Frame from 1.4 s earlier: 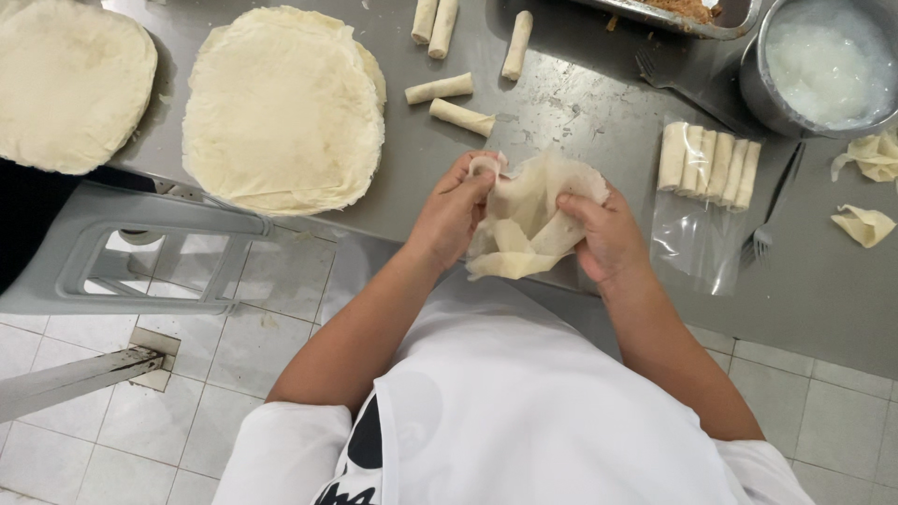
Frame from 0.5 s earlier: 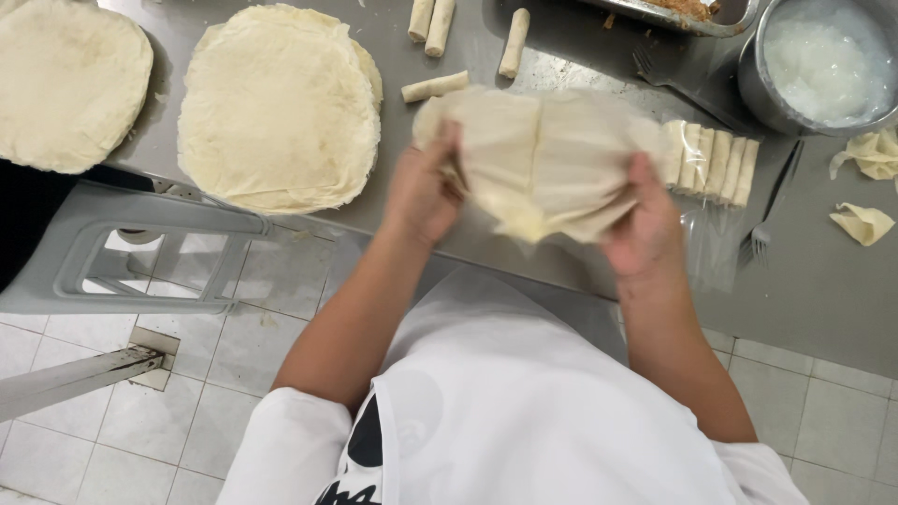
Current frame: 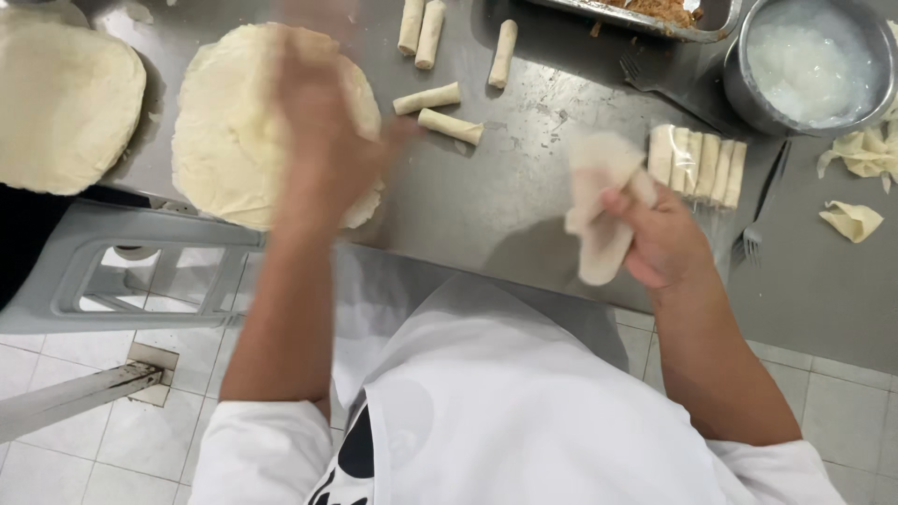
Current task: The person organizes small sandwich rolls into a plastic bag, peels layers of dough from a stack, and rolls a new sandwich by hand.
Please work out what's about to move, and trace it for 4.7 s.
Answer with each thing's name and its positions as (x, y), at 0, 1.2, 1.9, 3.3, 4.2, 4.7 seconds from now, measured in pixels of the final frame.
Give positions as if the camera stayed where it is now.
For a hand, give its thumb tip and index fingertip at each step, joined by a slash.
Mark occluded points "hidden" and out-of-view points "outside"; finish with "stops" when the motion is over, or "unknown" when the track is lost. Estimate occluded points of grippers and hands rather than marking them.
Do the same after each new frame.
thin dough wrapper / roll: (606, 203) (523, 180) (524, 184) (521, 182) (520, 158) (518, 161)
crumpled dough sheets: (267, 119) (295, 115) stops
metal fork: (671, 98) (671, 98) (666, 22) (601, 209) (675, 76) (675, 76)
left hand: (416, 120)/(333, 57) (509, 248)/(518, 242) (510, 240)/(506, 232) (510, 256)/(508, 256) (521, 211)/(524, 203) (529, 200)/(538, 190)
right hand: (610, 194)/(597, 171) (661, 149)/(651, 129) (653, 46)/(657, 41) (650, 210)/(648, 204) (544, 217)/(552, 213) (581, 178)/(596, 165)

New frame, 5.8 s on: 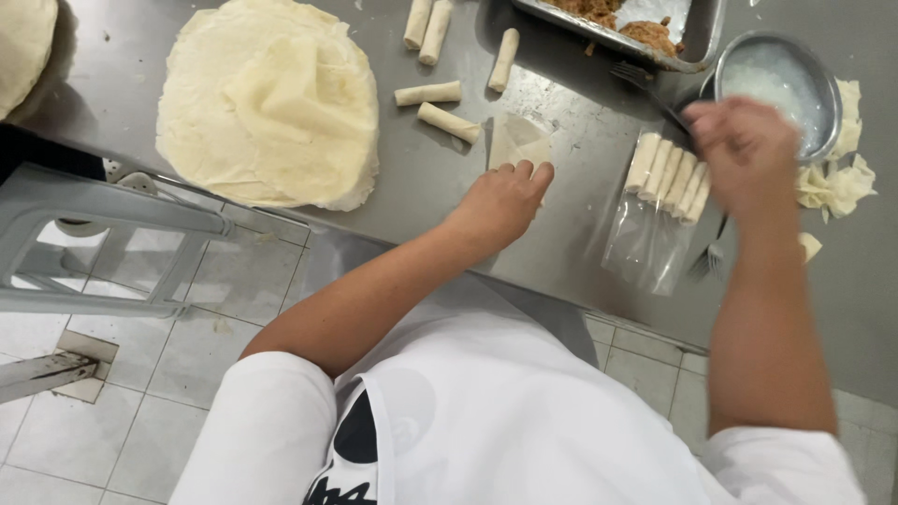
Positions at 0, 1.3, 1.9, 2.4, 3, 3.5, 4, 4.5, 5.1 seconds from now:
thin dough wrapper / roll: (519, 154) (519, 191) (520, 186) (517, 188) (517, 188) (515, 177) (517, 175) (525, 168) (527, 148)
left hand: (530, 200)/(540, 176) (524, 243)/(521, 219) (527, 247)/(522, 221) (520, 245)/(525, 218) (500, 194)/(497, 191) (505, 184)/(501, 184) (508, 181)/(505, 168) (514, 169)/(504, 157) (514, 144)/(516, 139)
right hand: (700, 120)/(688, 124) (518, 183)/(503, 146) (549, 199)/(538, 161) (508, 163)/(497, 137) (518, 206)/(530, 208) (523, 195)/(524, 193) (526, 188)/(533, 176) (533, 169)/(538, 161) (537, 147)/(533, 139)

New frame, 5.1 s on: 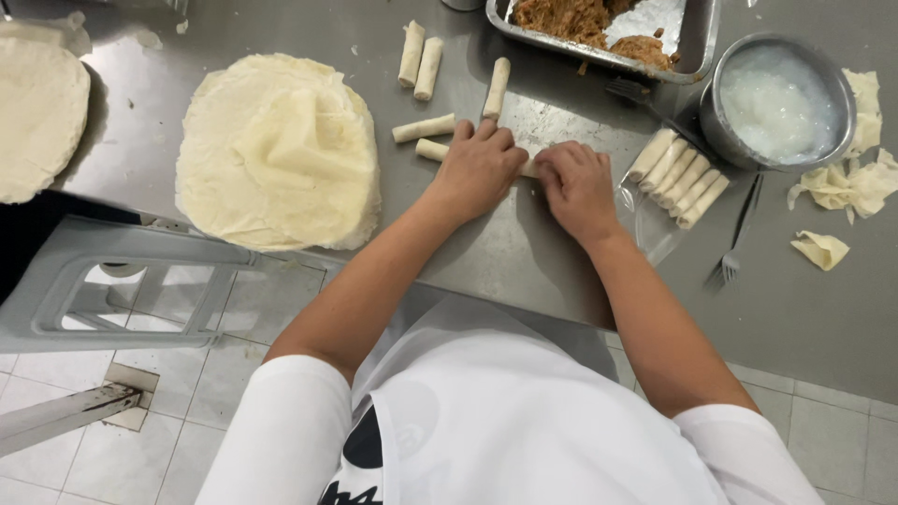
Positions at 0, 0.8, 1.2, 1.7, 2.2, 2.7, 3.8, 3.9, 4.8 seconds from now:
thin dough wrapper / roll: (530, 167) (521, 210) (529, 289) (552, 291) (583, 274) (523, 214) (502, 225) (505, 215) (506, 214)
small dough roll: (438, 151) (438, 151) (438, 151) (452, 156) (499, 191) (487, 251) (494, 240) (494, 228) (494, 227)
small dough roll: (495, 90) (495, 90) (495, 90) (495, 90) (495, 90) (495, 90) (495, 90) (495, 90) (494, 242)
left hand: (516, 164)/(519, 159) (514, 192)/(520, 182) (527, 264)/(532, 249) (474, 177)/(473, 149) (481, 175)/(493, 133) (460, 239)/(478, 230) (487, 233)/(502, 194) (504, 181)/(510, 154) (468, 234)/(474, 226)
right hand: (540, 165)/(535, 157) (530, 241)/(515, 213) (536, 287)/(524, 276) (560, 301)/(547, 287) (590, 285)/(580, 267) (527, 232)/(531, 201) (493, 243)/(507, 215) (499, 233)/(513, 207) (532, 208)/(520, 196)

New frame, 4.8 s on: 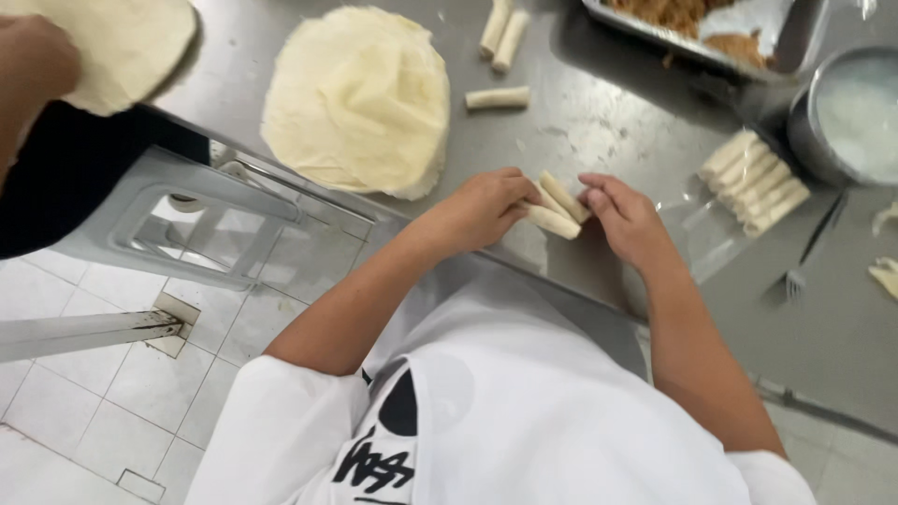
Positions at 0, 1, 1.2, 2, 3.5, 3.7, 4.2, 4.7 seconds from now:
thin dough wrapper / roll: (564, 196) (562, 201) (564, 203) (664, 342) (723, 334) (744, 317) (721, 236) (689, 194)
clear plastic bag of rolls: (732, 203) (732, 203) (732, 203) (732, 203) (640, 178) (648, 167) (646, 175) (637, 177)
small dough roll: (553, 205) (556, 212) (557, 214) (657, 347) (715, 339) (735, 323) (709, 243) (676, 202)
small dough roll: (550, 220) (550, 222) (550, 223) (650, 350) (710, 345) (728, 329) (702, 250) (663, 206)
left hand: (525, 208)/(533, 201) (527, 204)/(573, 169) (531, 205)/(561, 187) (627, 170)/(637, 146) (560, 136)/(571, 127) (669, 279)/(691, 210) (699, 255)/(727, 236) (636, 230)/(649, 222)
right hand: (592, 194)/(581, 181) (550, 228)/(568, 193) (548, 230)/(565, 193) (673, 372)/(657, 326) (715, 366)/(731, 324) (732, 344)/(756, 309) (684, 251)/(772, 224) (661, 212)/(744, 183)

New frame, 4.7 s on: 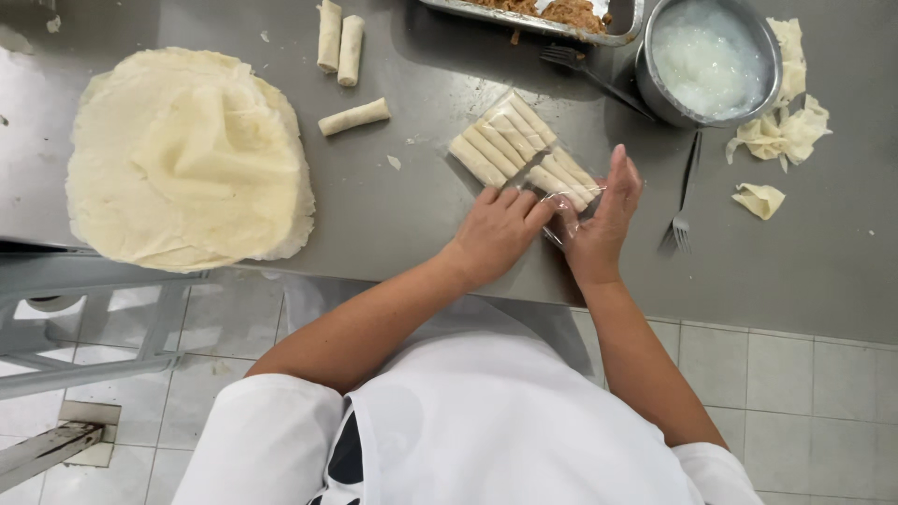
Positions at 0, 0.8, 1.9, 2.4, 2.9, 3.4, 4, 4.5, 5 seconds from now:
small dough roll: (354, 116) (354, 116) (361, 113) (517, 216) (548, 217) (443, 228) (440, 243) (434, 226) (442, 221)
small dough roll: (351, 50) (351, 50) (351, 50) (353, 39) (405, 107) (434, 264) (435, 257) (429, 242) (437, 238)
small dough roll: (328, 36) (328, 36) (328, 36) (328, 36) (328, 36) (328, 36) (328, 36) (328, 36) (356, 32)
left hand: (538, 215)/(547, 206) (528, 235)/(532, 213) (361, 121)/(374, 91) (408, 82)/(406, 64) (377, 123)/(380, 102) (414, 263)/(419, 252) (427, 256)/(437, 201) (381, 156)/(387, 131) (342, 52)/(331, 38)
right hand: (556, 192)/(621, 149) (575, 231)/(616, 178) (580, 217)/(573, 214) (532, 229)/(509, 220) (554, 240)/(542, 217) (462, 242)/(451, 213) (446, 265)/(446, 236) (444, 250)/(442, 227) (440, 269)/(453, 203)

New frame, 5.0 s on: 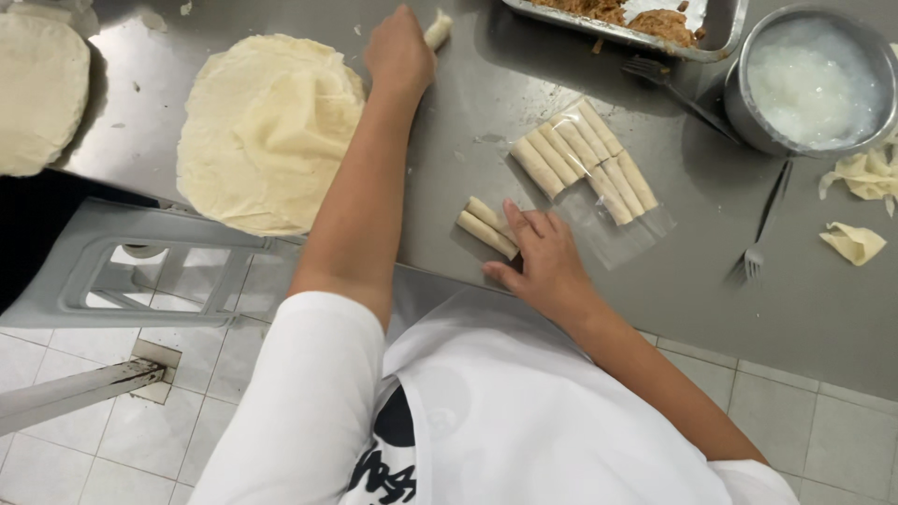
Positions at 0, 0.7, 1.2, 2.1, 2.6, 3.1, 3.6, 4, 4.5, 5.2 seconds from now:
clear plastic bag of rolls: (589, 175) (589, 175) (589, 175) (589, 175) (591, 164) (584, 169) (583, 172) (578, 172) (560, 197) (561, 201)
small dough roll: (494, 220) (493, 221) (493, 221) (558, 291) (671, 273) (619, 250) (611, 233) (592, 222) (543, 234) (542, 224)
small dough roll: (487, 236) (485, 234) (485, 234) (551, 298) (659, 279) (613, 260) (600, 237) (577, 225) (527, 234) (526, 226)
small dough roll: (436, 32) (519, 198) (503, 209) (567, 285) (686, 270) (629, 242) (623, 227) (607, 214) (558, 236) (557, 223)
left hand: (421, 51)/(412, 37) (498, 190)/(500, 189) (476, 187)/(492, 192) (536, 305)/(551, 256) (622, 247)/(655, 211) (594, 250)/(616, 227) (611, 259)/(629, 240) (605, 260)/(627, 245) (534, 277)/(549, 264) (542, 291)/(541, 249)
right hand: (485, 267)/(507, 203) (529, 215)/(540, 202) (534, 228)/(526, 214) (557, 313)/(570, 263) (663, 288)/(701, 259) (606, 269)/(634, 228) (604, 250)/(647, 219) (591, 246)/(671, 194) (535, 276)/(593, 210) (568, 283)/(602, 260)

